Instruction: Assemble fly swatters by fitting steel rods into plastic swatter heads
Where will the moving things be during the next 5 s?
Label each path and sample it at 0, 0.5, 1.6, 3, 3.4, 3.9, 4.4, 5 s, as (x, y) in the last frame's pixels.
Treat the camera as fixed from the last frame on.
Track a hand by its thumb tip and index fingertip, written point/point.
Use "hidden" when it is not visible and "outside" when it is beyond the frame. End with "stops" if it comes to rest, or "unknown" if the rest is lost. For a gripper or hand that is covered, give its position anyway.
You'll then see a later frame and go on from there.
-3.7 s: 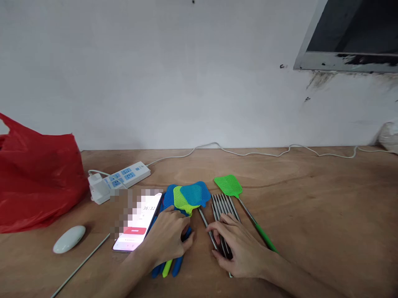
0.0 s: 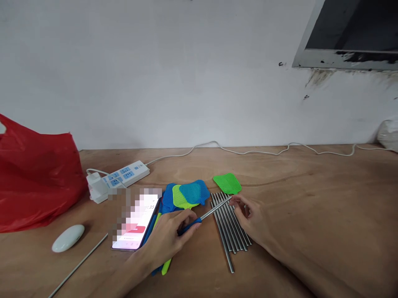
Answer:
steel telescopic rod: (216, 208) (217, 211) (220, 211) (237, 211) (238, 212) (237, 212) (233, 234) (230, 236)
blue swatter handle: (187, 228) (187, 229) (188, 230) (263, 255) (264, 256) (263, 256) (275, 275) (274, 272)
blue swatter head: (195, 192) (195, 192) (195, 192) (197, 211) (198, 212) (199, 213) (197, 203) (194, 200)
left hand: (199, 224)/(197, 224) (200, 227)/(198, 225) (202, 227)/(200, 225) (196, 225)/(191, 218) (190, 228)/(193, 217) (195, 230)/(190, 214) (198, 220)/(187, 198) (192, 210)/(184, 194)
right hand: (235, 205)/(230, 205) (233, 210)/(229, 213) (227, 205)/(221, 211) (232, 197)/(229, 210) (232, 197)/(229, 211) (231, 199)/(229, 212) (220, 223)/(218, 236) (218, 229)/(212, 239)

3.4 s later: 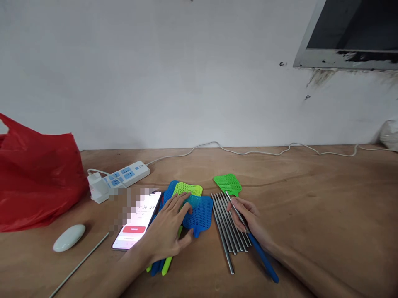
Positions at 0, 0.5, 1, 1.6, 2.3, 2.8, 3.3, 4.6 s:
steel telescopic rod: (238, 213) (237, 212) (233, 235) (230, 237) (230, 235) (230, 237) (230, 235) hidden
blue swatter handle: (264, 257) (263, 257) (275, 276) (275, 273) (271, 274) (270, 277) (270, 272) (271, 244)
blue swatter head: (198, 213) (199, 214) (197, 203) (194, 201) (190, 199) (192, 203) (191, 203) (228, 175)
left hand: (190, 229)/(193, 218) (194, 231)/(190, 214) (197, 221)/(187, 199) (192, 210)/(184, 194) (187, 204)/(180, 190) (189, 207)/(183, 194) (189, 206)/(182, 194) (198, 243)/(209, 236)
right hand: (232, 198)/(229, 212) (231, 199)/(229, 213) (220, 224)/(218, 237) (217, 230)/(212, 240) (219, 226)/(213, 234) (217, 228)/(210, 236) (217, 224)/(221, 225) (239, 193)/(238, 192)

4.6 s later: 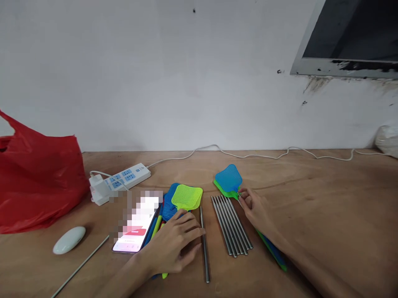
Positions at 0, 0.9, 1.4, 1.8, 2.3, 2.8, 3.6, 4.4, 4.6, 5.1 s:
blue swatter handle: (271, 247) (274, 242) (275, 239) stops
steel telescopic rod: (205, 245) (205, 245) (205, 246) (215, 248) (221, 249) (221, 249) (223, 247) (225, 238) (229, 228) (232, 212)
lime green swatter handle: (165, 274) (165, 274) (172, 256) (188, 260) (205, 268) stops
left hand: (198, 245)/(209, 238) (184, 208)/(182, 209) (186, 215)/(173, 232) (192, 231)/(178, 243) (192, 236)/(179, 247) (200, 245)/(182, 253) (194, 227)/(182, 244) (198, 237)/(181, 252) (203, 244)/(184, 255) (201, 263)/(186, 262)
right hand: (239, 196)/(238, 195) (240, 201)/(237, 200) (225, 257)/(200, 246) (219, 251)/(208, 247) (216, 246)/(216, 245) (215, 245)/(215, 241) (221, 242)/(213, 233) (221, 233)/(214, 224) (225, 214)/(228, 206) (240, 195)/(235, 202)

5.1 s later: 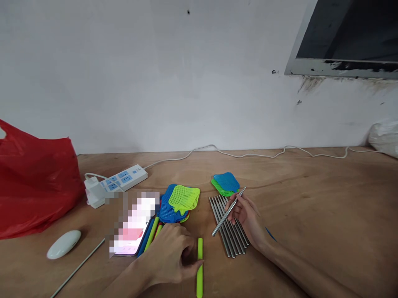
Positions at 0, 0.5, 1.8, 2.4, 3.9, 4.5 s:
steel telescopic rod: (229, 212) (229, 212) (229, 214) (227, 212) (252, 210) (243, 213)
lime green swatter handle: (200, 267) (202, 267) (197, 258) (196, 248) (228, 237) (226, 252)
left hand: (198, 263)/(183, 262) (206, 263)/(183, 260) (192, 264)/(186, 265) (195, 245)/(191, 251) (187, 218)/(187, 210) (185, 217)/(187, 205)
right hand: (236, 195)/(232, 201) (241, 193)/(235, 203) (239, 193)/(234, 204) (239, 193)/(235, 201) (251, 206)/(245, 212) (234, 220)/(231, 228)

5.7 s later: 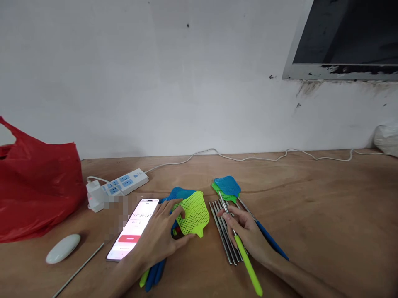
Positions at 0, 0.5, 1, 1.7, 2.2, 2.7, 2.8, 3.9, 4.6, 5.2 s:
steel telescopic rod: (228, 214) (221, 229) (220, 231) (220, 233) (222, 236) (222, 233) (224, 225) (212, 219) (212, 236) (210, 246)
lime green swatter handle: (249, 266) (264, 269) (264, 267) (264, 268) (265, 273) (262, 267) (261, 270) (189, 231) hidden hidden
lime green swatter head: (192, 214) (186, 204) (186, 204) (182, 204) (186, 207) (187, 203) (197, 194) (244, 205) (255, 215) (259, 224)
left hand: (192, 232)/(185, 217) (189, 217)/(179, 206) (190, 217)/(178, 206) (182, 209)/(177, 191) (185, 211)/(181, 190) (184, 210)/(179, 190) (176, 203)/(169, 185) (187, 228)/(187, 238) (196, 244)/(190, 250) (192, 255)/(188, 261)
right hand: (222, 213)/(217, 218) (217, 226)/(208, 222) (216, 230)/(205, 221) (216, 231)/(207, 226) (215, 236)/(209, 228) (215, 230)/(213, 226) (220, 219)/(220, 216) (224, 231)/(210, 218) (217, 238)/(223, 239) (220, 245)/(211, 244)

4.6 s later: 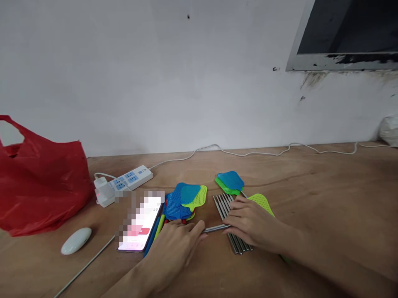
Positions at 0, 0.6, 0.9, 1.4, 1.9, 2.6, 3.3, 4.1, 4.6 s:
steel telescopic rod: (218, 228) (216, 237) (214, 243) (211, 238) (207, 231) (201, 237) (209, 228) (252, 204) (252, 204)
lime green swatter handle: hidden hidden hidden (182, 250) (166, 247) (178, 244) (186, 244) (281, 238) (283, 238)
lime green swatter head: (260, 207) (264, 215) (262, 221) (272, 209) (264, 209) (245, 224) (248, 205) (227, 171) (230, 174)
left hand: (202, 235)/(197, 241) (199, 245)/(195, 251) (199, 250)/(195, 259) (184, 248)/(181, 262) (174, 247)/(170, 260) (185, 245)/(184, 251) (197, 241)/(195, 252) (179, 206)/(180, 206) (173, 200)/(171, 209)
right hand: (223, 230)/(228, 230) (226, 236)/(217, 234) (226, 235)/(216, 242) (239, 229)/(234, 233) (261, 195)/(256, 188) (238, 208)/(238, 206) (233, 219)/(221, 210) (237, 186)/(238, 195) (240, 187)/(237, 199)

